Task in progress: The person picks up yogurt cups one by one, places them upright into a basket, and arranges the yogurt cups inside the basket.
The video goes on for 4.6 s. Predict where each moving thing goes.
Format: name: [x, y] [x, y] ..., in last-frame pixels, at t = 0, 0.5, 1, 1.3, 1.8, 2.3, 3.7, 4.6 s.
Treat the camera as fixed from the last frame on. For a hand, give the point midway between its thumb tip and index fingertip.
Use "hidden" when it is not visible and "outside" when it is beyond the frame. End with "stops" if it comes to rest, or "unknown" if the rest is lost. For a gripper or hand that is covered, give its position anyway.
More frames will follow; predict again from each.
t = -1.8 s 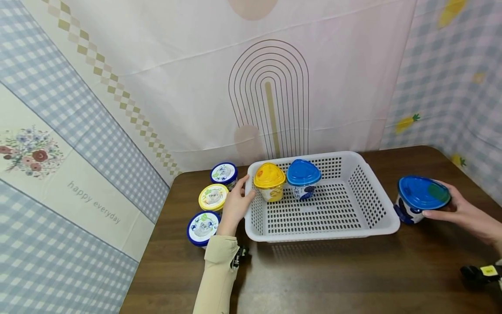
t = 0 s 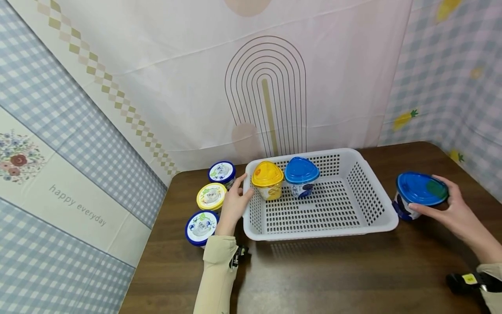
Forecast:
yogurt cup with blue triangular lid: [418, 195] [421, 191] [426, 175] [422, 168] [411, 160] [397, 155] [356, 166] [344, 172]
right hand: [427, 187] [430, 183] [433, 167] [430, 161] [418, 154] [406, 149] [362, 159] [348, 166]

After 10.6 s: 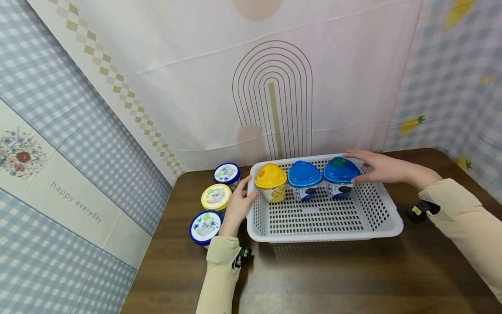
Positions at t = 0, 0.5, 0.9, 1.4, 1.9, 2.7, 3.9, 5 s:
left hand: [257, 182] [257, 182] [257, 182] [257, 182] [257, 182] [258, 182] [255, 178] [219, 188]
right hand: [347, 169] [361, 167] [369, 170] [373, 175] [373, 181] stops

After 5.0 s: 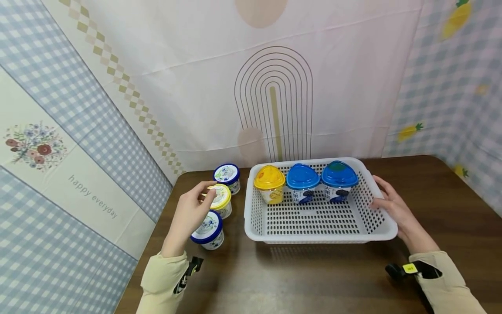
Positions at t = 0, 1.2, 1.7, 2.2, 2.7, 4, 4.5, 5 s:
left hand: [218, 188] [197, 211] [199, 220] [206, 225] [204, 226] [202, 229] [200, 233] [198, 229]

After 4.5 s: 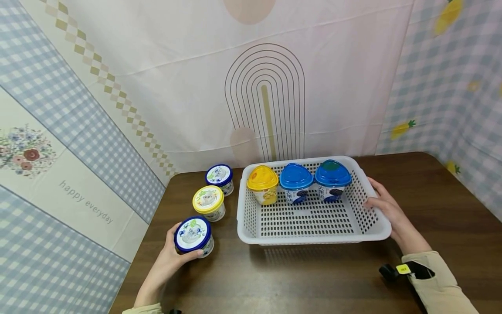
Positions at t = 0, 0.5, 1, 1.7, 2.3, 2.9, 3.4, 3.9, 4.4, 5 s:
round yogurt cup with blue-rimmed white lid: [194, 237] [192, 234] [191, 224] [200, 212] [220, 201] [221, 196] [240, 193] [259, 192] [269, 185] [284, 181]
left hand: [193, 236] [190, 233] [189, 223] [198, 210] [218, 200] [220, 195] [239, 191] [258, 190] [269, 183] [282, 179]

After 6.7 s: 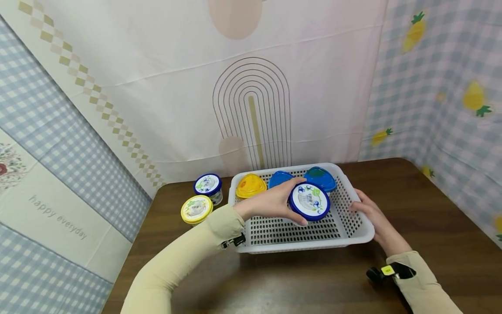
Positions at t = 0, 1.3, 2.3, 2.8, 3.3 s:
round yogurt cup with blue-rimmed white lid: [309, 201] [329, 217] [333, 221] stops
left hand: [309, 199] [329, 212] stops

